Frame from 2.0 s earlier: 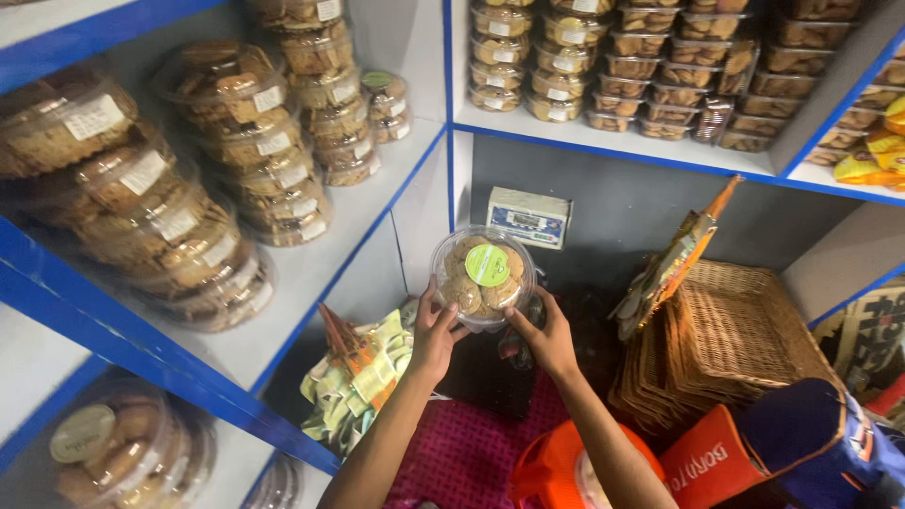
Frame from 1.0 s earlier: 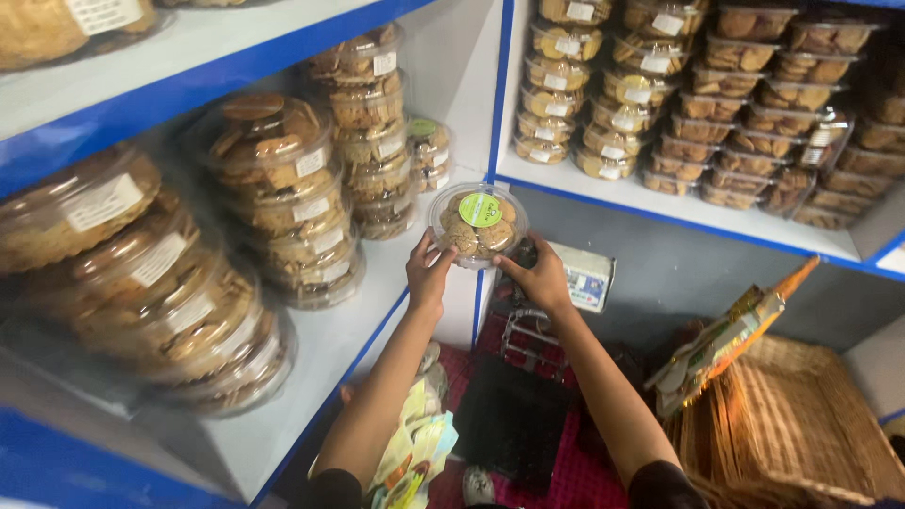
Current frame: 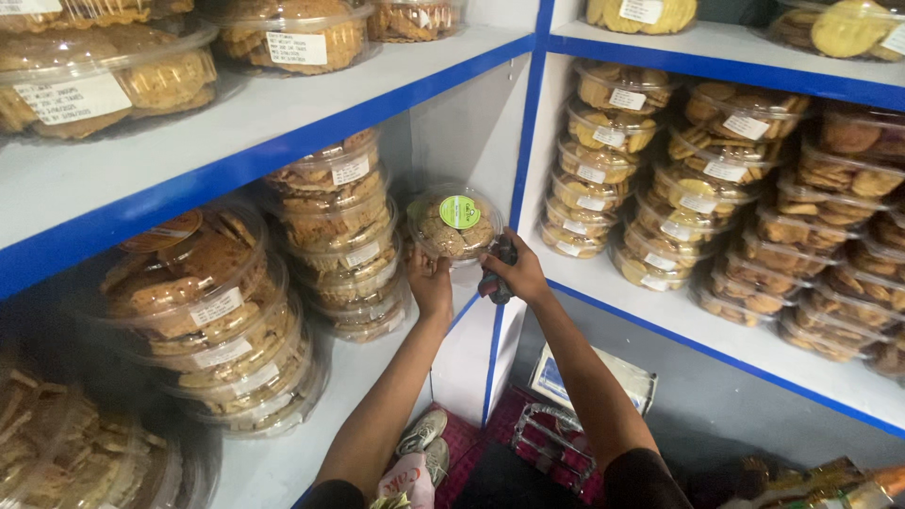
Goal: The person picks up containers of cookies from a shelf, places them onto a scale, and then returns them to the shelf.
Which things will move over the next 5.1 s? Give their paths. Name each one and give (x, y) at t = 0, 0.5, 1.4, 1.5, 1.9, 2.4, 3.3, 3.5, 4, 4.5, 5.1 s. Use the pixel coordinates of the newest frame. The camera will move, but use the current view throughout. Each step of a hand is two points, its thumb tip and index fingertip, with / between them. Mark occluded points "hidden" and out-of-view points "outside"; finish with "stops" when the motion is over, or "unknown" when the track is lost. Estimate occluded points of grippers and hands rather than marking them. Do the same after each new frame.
round clear cookie container with green label: (457, 225) (441, 205) (428, 199) stops
dark patterned cloth: (498, 271) (485, 246) (490, 282) (491, 338) outside outside outside outside outside outside outside
left hand: (451, 251)/(419, 235) (449, 248)/(414, 221) (453, 281)/(445, 265) (463, 333)/(466, 324) outside outside outside outside outside outside outside
right hand: (474, 257)/(500, 230) (455, 223)/(473, 206) (478, 260)/(481, 253) (479, 315)/(479, 314) outside outside outside outside outside outside outside

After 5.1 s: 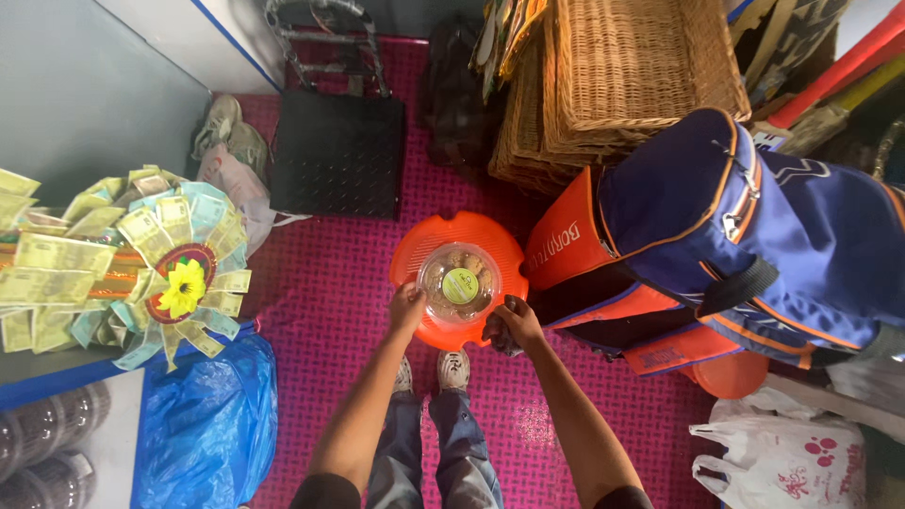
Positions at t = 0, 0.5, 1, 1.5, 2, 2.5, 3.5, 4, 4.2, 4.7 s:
round clear cookie container with green label: (460, 284) (449, 253) (408, 232) (350, 296) (331, 309) (305, 195) (76, 171) (102, 242) (174, 263) (270, 199)
dark patterned cloth: (502, 332) (497, 305) (536, 305) (550, 184) outside outside (213, 225) (103, 42) outside outside
left hand: (426, 292)/(422, 283) (410, 259)/(403, 247) (354, 278)/(314, 196) (285, 389)/(208, 247) (270, 377)/(206, 239) (242, 278)/(218, 204) (34, 275)/outside (50, 333)/outside (133, 338)/(60, 215) (219, 287)/(183, 205)
right hand: (490, 306)/(498, 302) (483, 280)/(486, 269) (515, 256)/(507, 240) (514, 211)/(549, 159) (159, 76)/outside outside (188, 245)/(189, 191) (85, 106)/(81, 8) outside outside

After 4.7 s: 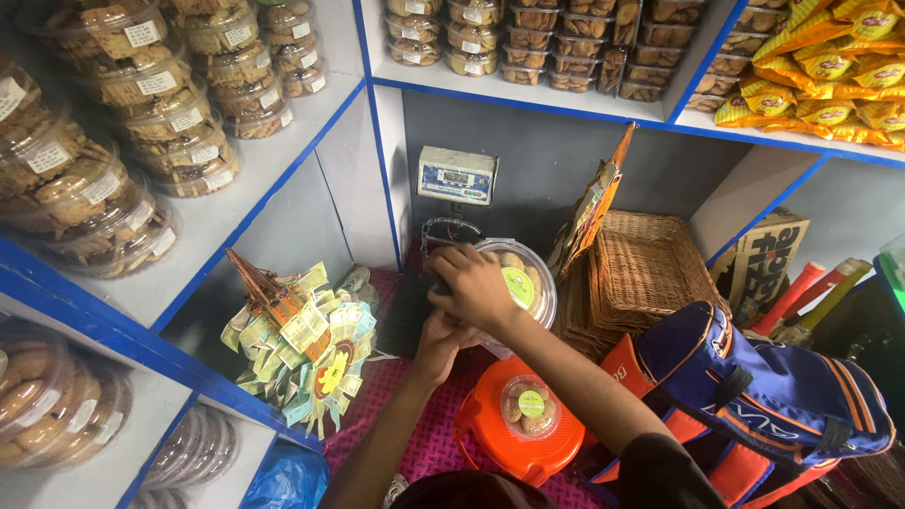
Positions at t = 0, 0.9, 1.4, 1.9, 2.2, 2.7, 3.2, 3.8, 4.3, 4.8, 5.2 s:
round clear cookie container with green label: (515, 288) (393, 254) (359, 213) (347, 121) (343, 61) outside outside outside stops
dark patterned cloth: (437, 283) (489, 302) (409, 281) (392, 170) (389, 111) (359, 51) (334, 41) (321, 30) (343, 57) (435, 278) (443, 396)
left hand: (473, 327)/(460, 291) (363, 286)/(345, 252) (331, 241)/(318, 213) (326, 153)/(305, 131) (323, 94)/(297, 77) (312, 22)/(276, 2) (298, 21)/(266, 13) (290, 30)/(257, 18) (324, 65)/(297, 45) (380, 247)/(391, 258) (382, 370)/(386, 369)
right hand: (425, 297)/(432, 270) (476, 290)/(487, 284) (385, 252)/(417, 231) (374, 154)/(398, 135) (369, 90)/(391, 75) (331, 30)/(351, 9) (310, 16)/(326, 6) outside (332, 30)/(332, 25) (428, 259)/(428, 263) (437, 378)/(440, 383)

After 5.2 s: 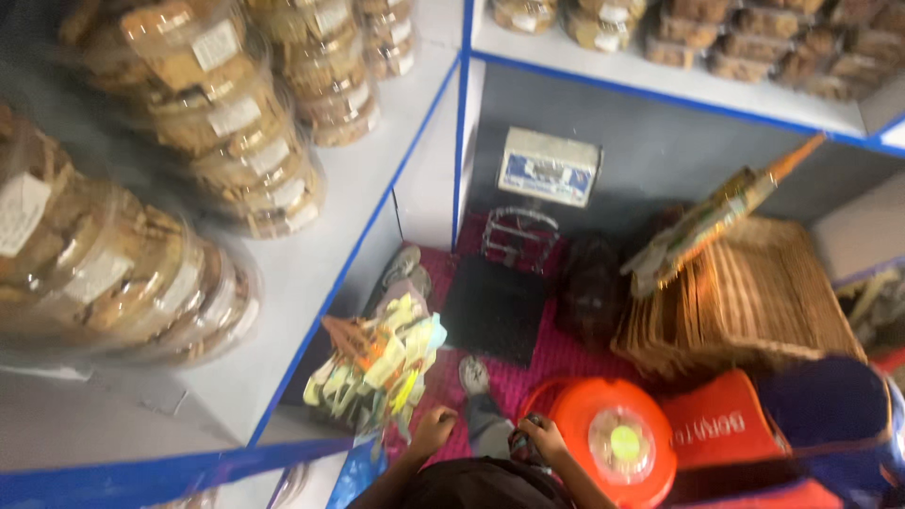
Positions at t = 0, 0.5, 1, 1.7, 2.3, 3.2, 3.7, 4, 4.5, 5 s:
round clear cookie container with green label: (621, 444) (621, 444) (621, 444) (621, 444) (623, 462) (700, 407) (663, 418) (660, 426) (646, 441) (646, 465)
dark patterned cloth: (526, 445) outside outside outside outside (740, 447) (736, 429) (738, 358) (661, 351) (617, 375)
left hand: (459, 415)/(462, 411) outside outside outside (576, 473)/(567, 459) (632, 410)/(604, 362) (607, 431)/(569, 367) (605, 446)/(569, 372) (592, 455)/(562, 382) (595, 467)/(569, 390)
right hand: (518, 423)/(521, 427) outside outside outside (630, 495)/(632, 485) (727, 426)/(717, 416) (724, 422)/(728, 389) (714, 366)/(732, 342) (639, 366)/(660, 336) (599, 396)/(604, 359)

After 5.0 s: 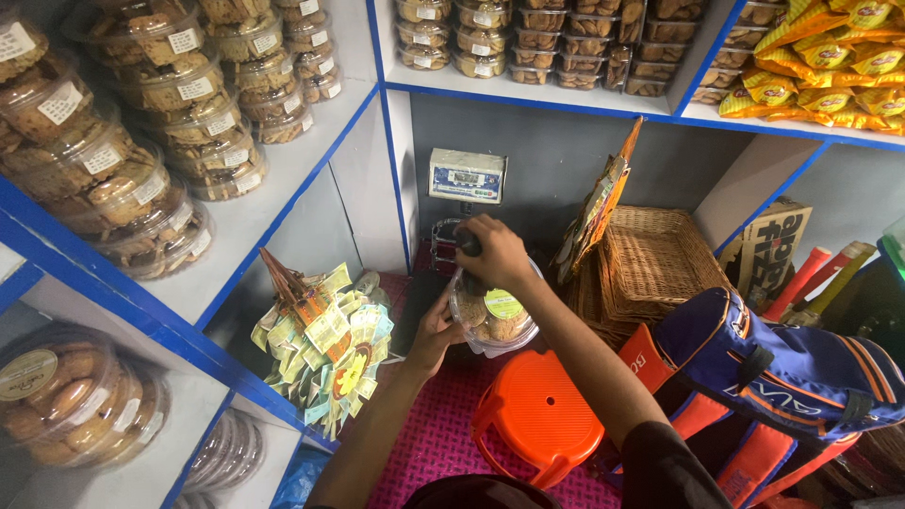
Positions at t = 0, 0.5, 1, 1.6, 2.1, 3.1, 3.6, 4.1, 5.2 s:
round clear cookie container with green label: (496, 304) (489, 288) (459, 276) (434, 267) (424, 269) (400, 179) (387, 74) outside outside
dark patterned cloth: (468, 242) (429, 309) (437, 333) (490, 305) (495, 322) (440, 231) (430, 122) (400, 37) (348, 7)
left hand: (470, 323)/(454, 281) (459, 323)/(443, 288) (437, 301)/(416, 268) (409, 297)/(386, 270) (396, 300)/(373, 270) (379, 200)/(352, 183) (373, 102)/(344, 87) (353, 15)/outside outside
right hand: (457, 257)/(460, 234) (418, 312)/(416, 289) (426, 336)/(426, 315) (480, 310)/(485, 293) (494, 305)/(483, 286) (424, 211)/(447, 187) (409, 99)/(427, 84) (370, 18)/outside outside

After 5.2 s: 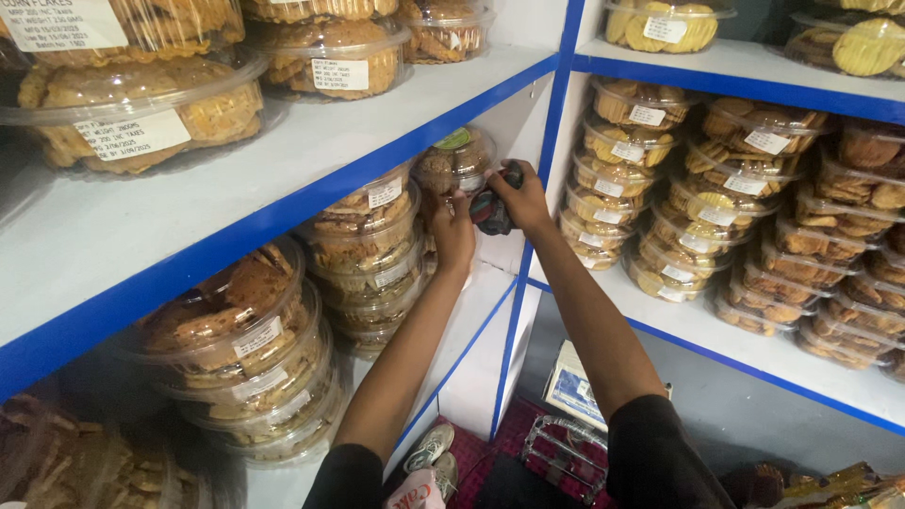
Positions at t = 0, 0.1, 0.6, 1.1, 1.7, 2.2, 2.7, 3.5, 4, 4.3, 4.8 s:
round clear cookie container with orange label: (359, 198) (359, 198) (359, 198) (359, 198) (359, 198) (359, 198) (359, 198) (387, 181) (398, 170) (409, 182) (437, 332)
dark patterned cloth: (495, 204) (491, 202) (480, 198) (507, 289) outside outside (474, 496) (420, 206) (427, 211) (456, 241) (528, 437)
left hand: (464, 189)/(451, 184) (468, 196)/(440, 178) (468, 197)/(436, 174) (488, 312)/(494, 312) outside outside (409, 447)/(392, 404) (336, 139)/(324, 138) (345, 153)/(323, 141) (375, 198)/(360, 185) (400, 373)/(362, 313)
right hand: (482, 170)/(500, 159) (480, 169)/(495, 163) (472, 160)/(496, 164) (504, 248)/(511, 255) outside outside (470, 439)/(470, 451) (408, 159)/(410, 164) (429, 166)/(427, 163) (460, 192)/(455, 183) (538, 381)/(530, 337)

